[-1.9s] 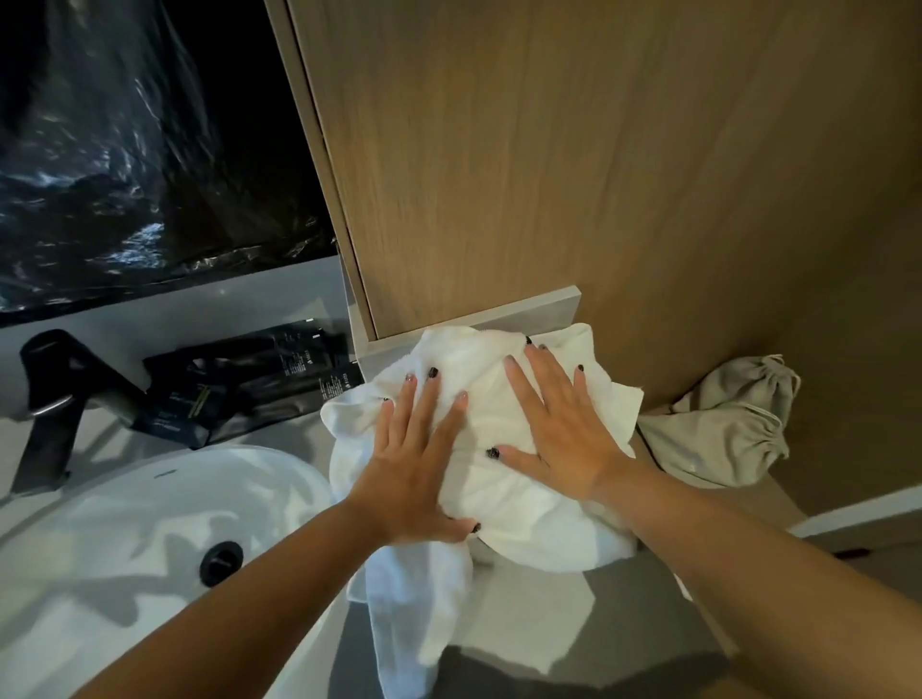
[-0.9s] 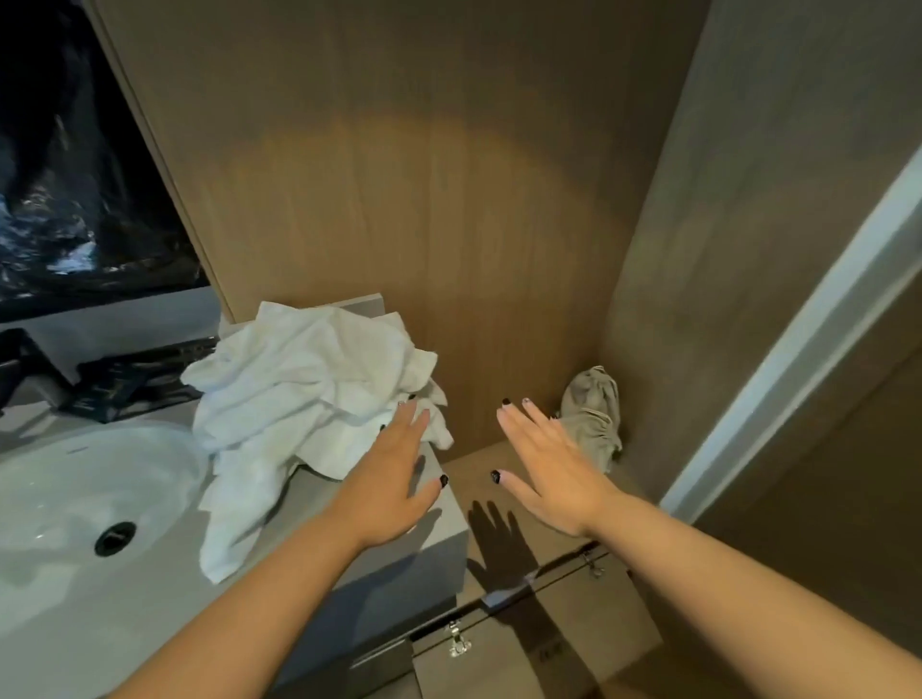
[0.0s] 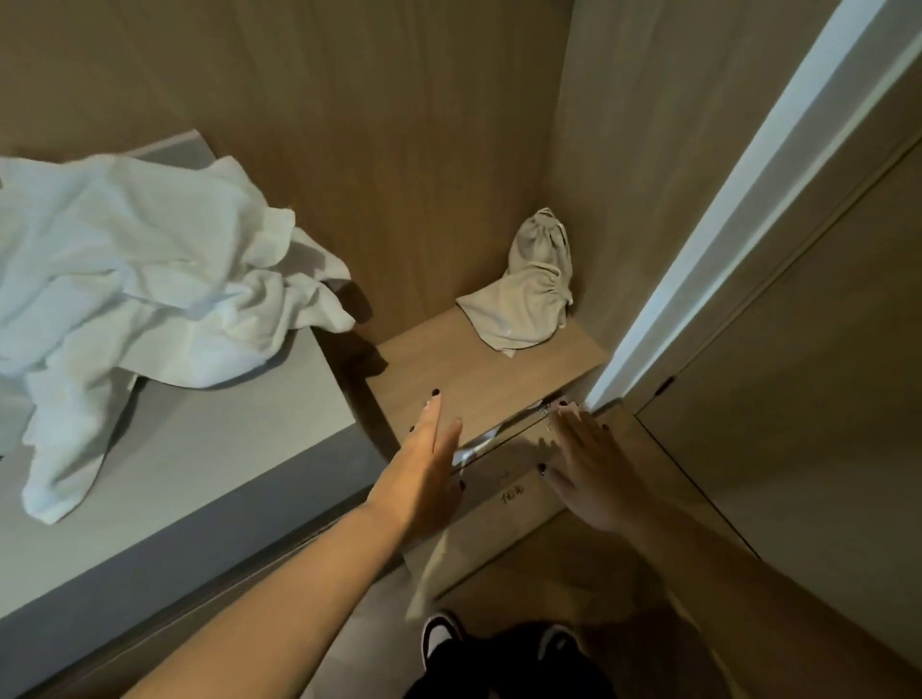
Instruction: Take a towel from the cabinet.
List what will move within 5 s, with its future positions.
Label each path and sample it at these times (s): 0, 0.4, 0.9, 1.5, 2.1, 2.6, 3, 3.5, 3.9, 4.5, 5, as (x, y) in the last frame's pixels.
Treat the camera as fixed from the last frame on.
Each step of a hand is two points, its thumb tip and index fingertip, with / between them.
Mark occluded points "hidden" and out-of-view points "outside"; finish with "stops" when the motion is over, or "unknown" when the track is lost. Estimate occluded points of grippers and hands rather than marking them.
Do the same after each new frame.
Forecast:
white hand towel: hidden hidden hidden hidden hidden (512, 450) (510, 459) (513, 459) (506, 446) (525, 463) (546, 472)
white hand towel: (483, 442) (483, 442) (483, 442) (483, 442) (483, 442) (483, 442) (526, 443) (524, 430) (529, 476) (529, 476) (504, 453)
left hand: (463, 472)/(458, 405) (487, 499)/(484, 433) (481, 494)/(481, 458) (473, 465)/(470, 438) (475, 460)/(465, 446) (515, 467)/(515, 459) (493, 464)/(479, 435) (507, 475)/(495, 463) (495, 451)/(483, 444) (512, 442)/(526, 445) (489, 438)/(461, 428)
right hand: (539, 459)/(555, 406) (535, 471)/(540, 429) (515, 471)/(516, 444) (507, 438)/(507, 418) (522, 455)/(519, 423) (515, 471)/(511, 434) (536, 495)/(540, 491) (540, 491)/(540, 490) (544, 498)/(548, 453) (521, 478)/(536, 441) (546, 478)/(555, 448)

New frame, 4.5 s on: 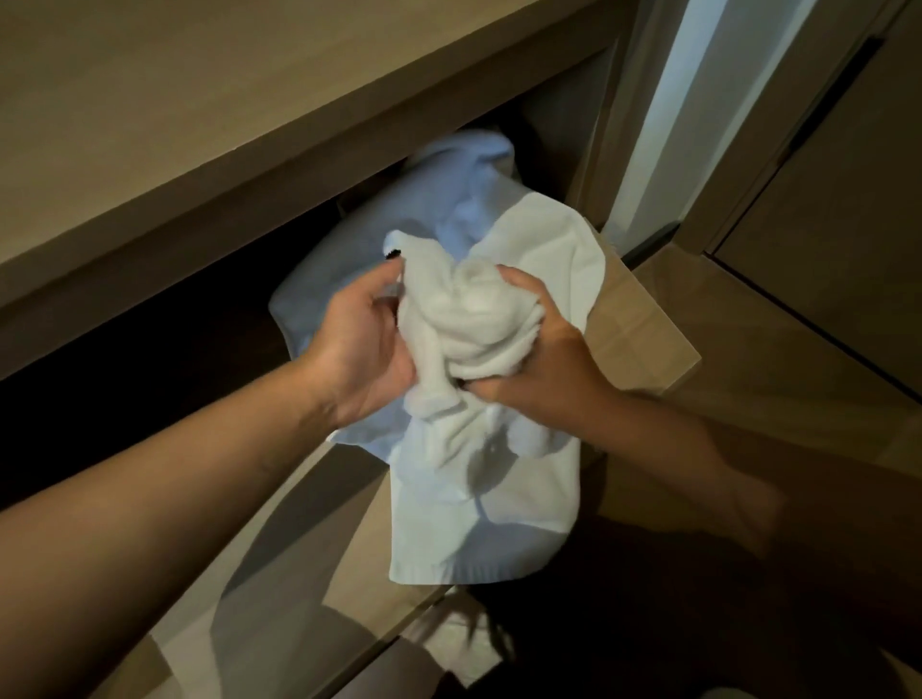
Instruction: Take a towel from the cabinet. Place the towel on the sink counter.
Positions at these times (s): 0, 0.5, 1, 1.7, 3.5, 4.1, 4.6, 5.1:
white hand towel: (464, 339) (533, 368) (539, 396) (562, 415) hidden hidden hidden hidden
white hand towel: (490, 231) (437, 357) (451, 324) (468, 393) (364, 247) hidden hidden hidden
left hand: (411, 271)/(463, 284) (387, 317)/(325, 308) (426, 328)/(400, 314) (456, 334)/(440, 309) (321, 245)/(314, 244) unknown
right hand: (454, 381)/(492, 271) (535, 384)/(550, 302) (567, 409)/(527, 317) (579, 377)/(551, 358) unknown

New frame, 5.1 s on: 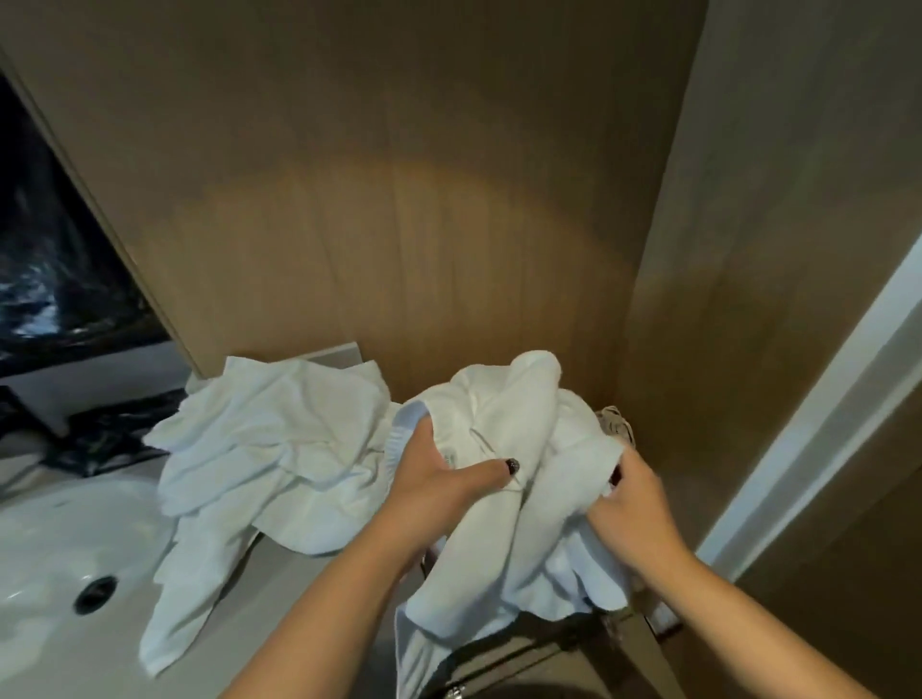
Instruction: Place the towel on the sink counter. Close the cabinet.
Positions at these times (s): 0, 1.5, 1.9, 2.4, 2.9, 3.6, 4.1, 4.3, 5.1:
white hand towel: (573, 512) (354, 377) (346, 357) (191, 196) (268, 390) (273, 395) (290, 398) (290, 398) hidden
white hand towel: (475, 497) (167, 440) (225, 457) (224, 470) (224, 470) (224, 470) (224, 470) (224, 470) hidden
left hand: (525, 458)/(457, 399) (224, 359)/(244, 349) (280, 423)/(253, 366) (173, 283)/(141, 231) (172, 325)/(179, 287) (201, 401)/(190, 353) (465, 627)/(462, 548) outside/(527, 626) outside
right hand: (558, 476)/(575, 455) (309, 254)/(357, 214) (301, 221)/(398, 172) outside (249, 342)/(253, 314) (293, 390)/(322, 349) (562, 582)/(560, 528) (628, 646)/(624, 589) outside

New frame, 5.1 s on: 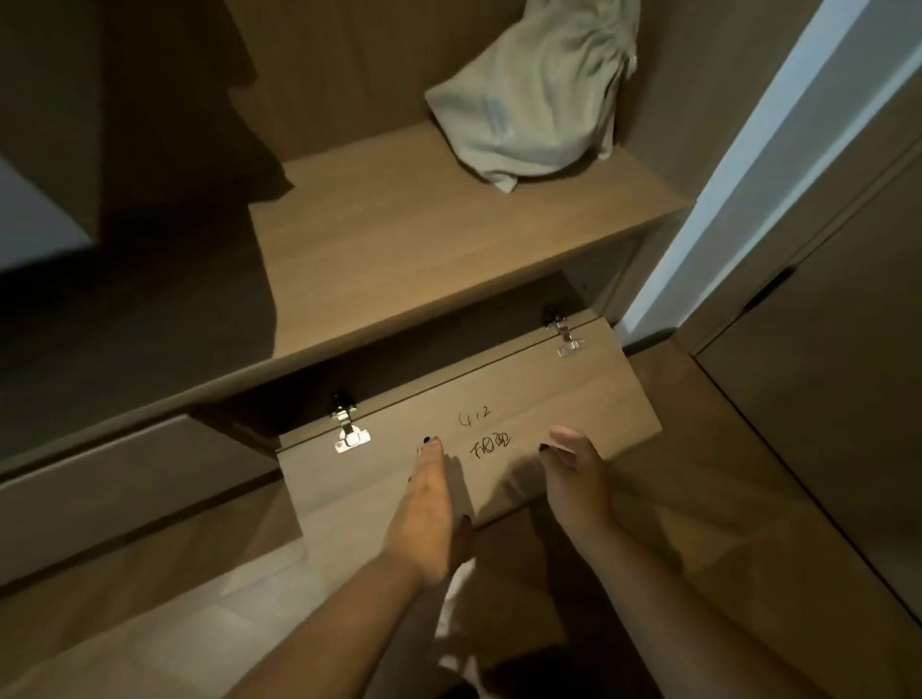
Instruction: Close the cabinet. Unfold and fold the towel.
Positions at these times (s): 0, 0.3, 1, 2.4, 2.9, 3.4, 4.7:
wooden flap cabinet door: (475, 440) (475, 440) (471, 452) (423, 359) (425, 350) (422, 376) (422, 376)
left hand: (460, 522)/(434, 434) (477, 534)/(465, 456) (469, 542)/(491, 486) (390, 358)/(347, 309) (386, 342)/(345, 310) (377, 360)/(345, 313) unknown
right hand: (542, 449)/(543, 430) (538, 431)/(545, 418) (540, 509)/(507, 467) (450, 343)/(441, 272) (446, 333)/(445, 272) (485, 322)/(442, 269) unknown

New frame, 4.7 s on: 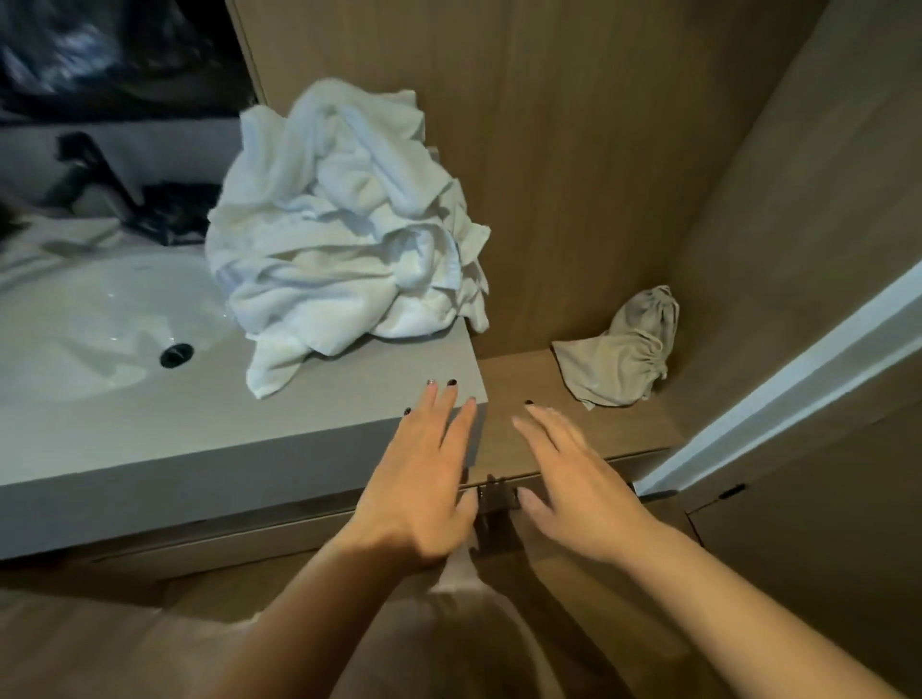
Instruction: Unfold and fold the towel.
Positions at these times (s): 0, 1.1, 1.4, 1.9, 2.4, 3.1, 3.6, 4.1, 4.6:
white hand towel: (367, 173) (367, 173) (340, 162) (285, 12) (195, 81) (464, 55) (402, 173) (418, 134) (549, 109)
left hand: (487, 476)/(476, 380) (337, 185)/(283, 99) (301, 184)/(273, 149) outside outside outside outside outside outside
right hand: (513, 481)/(508, 405) (383, 148)/(377, 79) (357, 156)/(361, 104) outside outside outside outside outside unknown

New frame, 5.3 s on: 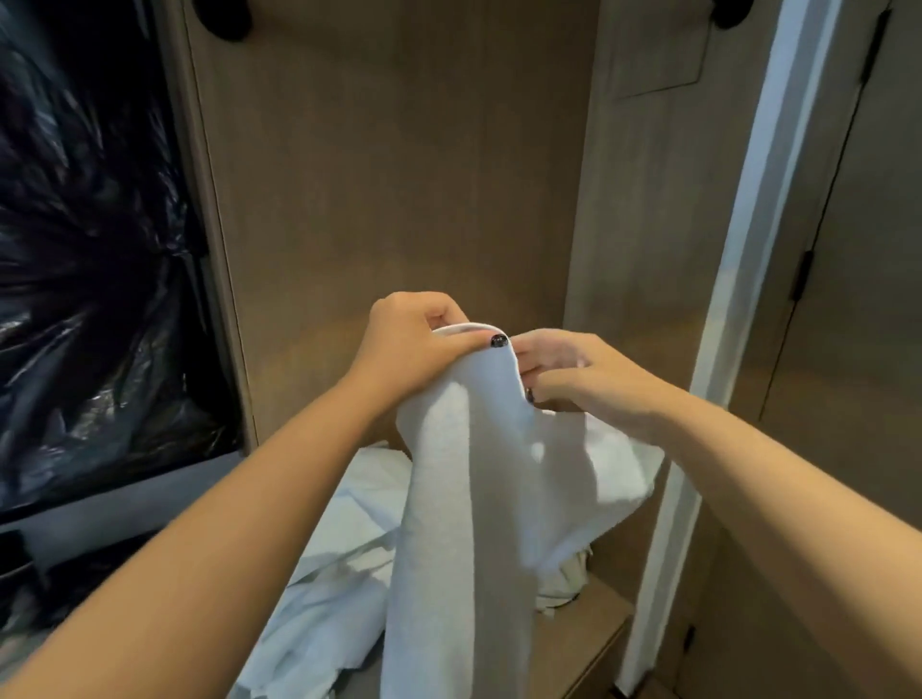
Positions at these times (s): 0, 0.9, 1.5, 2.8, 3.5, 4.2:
white hand towel: (483, 497) (476, 662) (464, 625) (340, 540) (288, 518) (305, 474)
left hand: (492, 331)/(470, 342) (433, 528)/(442, 541) (438, 559)/(438, 598) (267, 469)/(274, 477) (225, 501)/(219, 507) (290, 431)/(275, 445)
right hand: (528, 391)/(495, 360) (489, 565)/(451, 552) (474, 452)/(464, 477) (343, 493)/(332, 440) (358, 370)/(362, 383) (345, 378)/(346, 390)

